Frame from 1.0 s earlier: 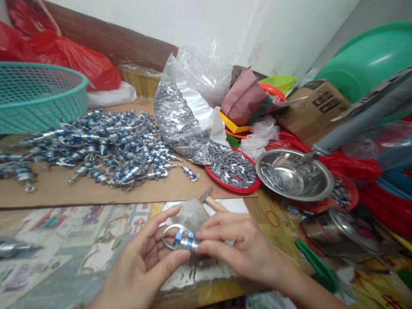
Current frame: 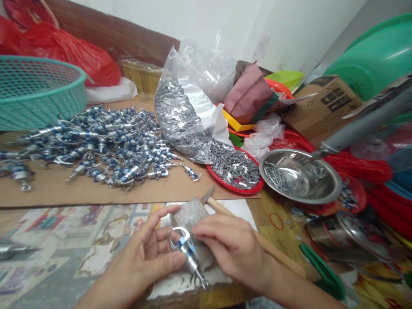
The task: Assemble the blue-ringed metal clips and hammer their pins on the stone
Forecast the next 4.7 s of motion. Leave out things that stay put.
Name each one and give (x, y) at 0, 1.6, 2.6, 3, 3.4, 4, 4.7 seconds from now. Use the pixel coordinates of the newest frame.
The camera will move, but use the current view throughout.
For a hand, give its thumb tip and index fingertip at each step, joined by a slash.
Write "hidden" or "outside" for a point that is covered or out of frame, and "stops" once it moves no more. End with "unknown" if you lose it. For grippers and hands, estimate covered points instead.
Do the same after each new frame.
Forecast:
wooden-handled hammer: (224, 212) (246, 224) (242, 220) stops
blue-ringed metal clip: (189, 252) (186, 257) (73, 233) (32, 225) stops
blue-ringed metal clip: hidden hidden (156, 172) (156, 175) (143, 182) (180, 227) (182, 230)
left hand: (189, 247)/(178, 206) (189, 250)/(180, 208) (100, 190)/(97, 179) (161, 177)/(159, 167) (147, 173)/(147, 173) (173, 225)/(182, 225) (183, 233)/(186, 225)
right hand: (203, 228)/(192, 231) (247, 236)/(238, 219) (238, 191)/(234, 187) (228, 174)/(229, 174) (236, 167)/(235, 170) (191, 222)/(182, 223) (195, 230)/(189, 241)

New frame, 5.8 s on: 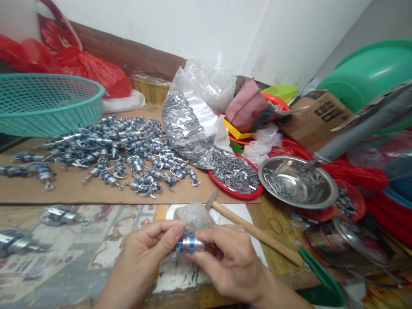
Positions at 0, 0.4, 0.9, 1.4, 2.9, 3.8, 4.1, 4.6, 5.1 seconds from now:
wooden-handled hammer: (251, 229) (251, 229) (251, 229) (251, 229) (233, 219) (238, 233) (239, 220) (259, 232) (259, 232)
blue-ringed metal clip: (190, 244) (191, 251) (191, 252) (191, 253) (190, 251) (190, 253) (193, 250) (197, 244) (192, 236)
left hand: (184, 230)/(188, 227) (192, 240)/(184, 212) (193, 240)/(181, 207) (193, 240)/(182, 207) (192, 241)/(182, 208) (191, 242)/(185, 211) (190, 250)/(190, 247) (188, 243)/(191, 245) (190, 247)/(195, 222)
right hand: (192, 250)/(193, 247) (228, 190)/(223, 189) (236, 179)/(233, 176) (203, 221)/(199, 223) (233, 222)/(225, 213) (239, 237)/(227, 216) (233, 207)/(226, 205) (234, 176)/(233, 174) (201, 239)/(193, 247)

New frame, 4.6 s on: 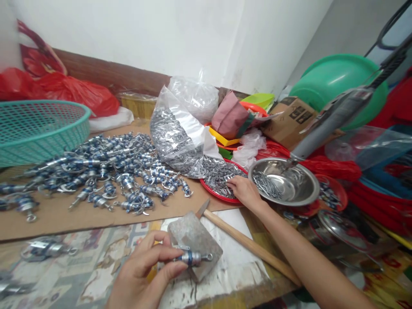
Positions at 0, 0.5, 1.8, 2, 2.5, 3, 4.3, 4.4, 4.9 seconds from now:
blue-ringed metal clip: (191, 257) (184, 251) (187, 270) (187, 268) (186, 268) (181, 263) (185, 267) stops
left hand: (182, 258)/(186, 260) (184, 262)/(187, 235) (186, 254)/(176, 224) (188, 251)/(176, 220) (185, 255)/(174, 219) (183, 257)/(176, 221) (187, 255)/(178, 222) stops
right hand: (225, 183)/(225, 180) (193, 252)/(186, 261) (220, 196)/(218, 197) (222, 185)/(223, 181) (189, 244)/(186, 253) (187, 283)/(185, 288) (203, 240)/(203, 214) (199, 245)/(200, 219) (205, 224)/(201, 228)

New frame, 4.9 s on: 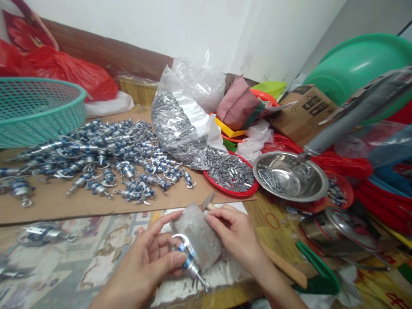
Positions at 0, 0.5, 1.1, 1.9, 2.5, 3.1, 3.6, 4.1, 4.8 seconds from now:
wooden-handled hammer: (265, 251) (265, 251) (265, 251) (265, 251) (251, 247) (242, 232) (245, 230) stops
blue-ringed metal clip: (189, 259) (189, 261) (190, 261) (190, 265) (190, 261) (190, 263) (198, 254) (196, 258) (202, 270)
left hand: (189, 248)/(181, 215) (191, 249)/(181, 215) (190, 249)/(183, 215) (194, 257)/(195, 253) (190, 250)/(177, 238) (189, 252)/(183, 238) (188, 257)/(193, 255) (187, 264)/(189, 234) (190, 276)/(192, 274)
right hand: (208, 217)/(204, 220) (207, 219)/(200, 216) (198, 251)/(185, 250) (219, 252)/(200, 244) (252, 256)/(237, 234) (232, 231)/(219, 212) (222, 179)/(222, 176) (214, 212)/(209, 216) (204, 283)/(209, 266)

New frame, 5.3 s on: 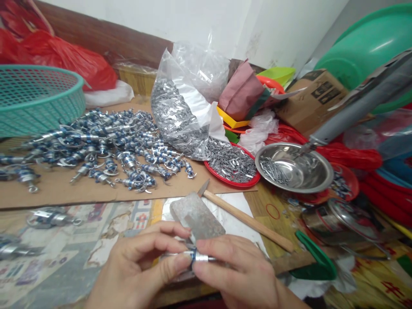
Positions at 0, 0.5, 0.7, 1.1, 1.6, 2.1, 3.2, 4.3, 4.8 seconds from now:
blue-ringed metal clip: (194, 257) (189, 262) (184, 254) (186, 245) (188, 244) (188, 246) (189, 245) hidden hidden
left hand: (187, 254)/(190, 263) (187, 254)/(183, 264) (188, 241)/(184, 240) (187, 241)/(171, 205) (189, 240)/(176, 199) (188, 241)/(177, 199) (188, 239)/(178, 202) unknown
right hand: (206, 274)/(187, 276) (200, 271)/(184, 270) (188, 271)/(184, 257) (238, 181)/(232, 179) (237, 165)/(234, 164) (192, 227)/(186, 233) (231, 210)/(227, 203) (236, 218)/(233, 206) (235, 218)/(232, 207)

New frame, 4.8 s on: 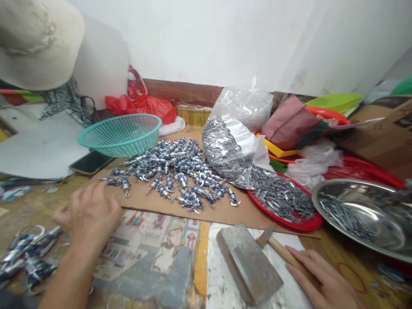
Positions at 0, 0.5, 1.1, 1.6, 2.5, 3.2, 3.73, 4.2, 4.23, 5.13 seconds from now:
wooden-handled hammer: (299, 267) (300, 268) (312, 268) (336, 287) stops
blue-ringed metal clip: hidden hidden (191, 200) (194, 206) (249, 270) (247, 276) (245, 284) (240, 279) (239, 279) (241, 290)
handful of blue-ringed metal clips: (116, 179) (143, 180) (220, 210) stops
left hand: (120, 192)/(106, 181) (157, 169)/(154, 166) (193, 185)/(186, 179) (207, 214)/(197, 190) (237, 273)/(241, 262) (237, 275)/(238, 282) (239, 282)/(245, 292) unknown
right hand: (289, 265)/(284, 250) (287, 264)/(281, 247) (295, 258)/(286, 244) (273, 196)/(274, 193) (264, 247)/(251, 247) (254, 292)/(251, 268) outside/(250, 304) (249, 299)/(246, 299) (252, 293)/(248, 293) (293, 205)/(288, 204)

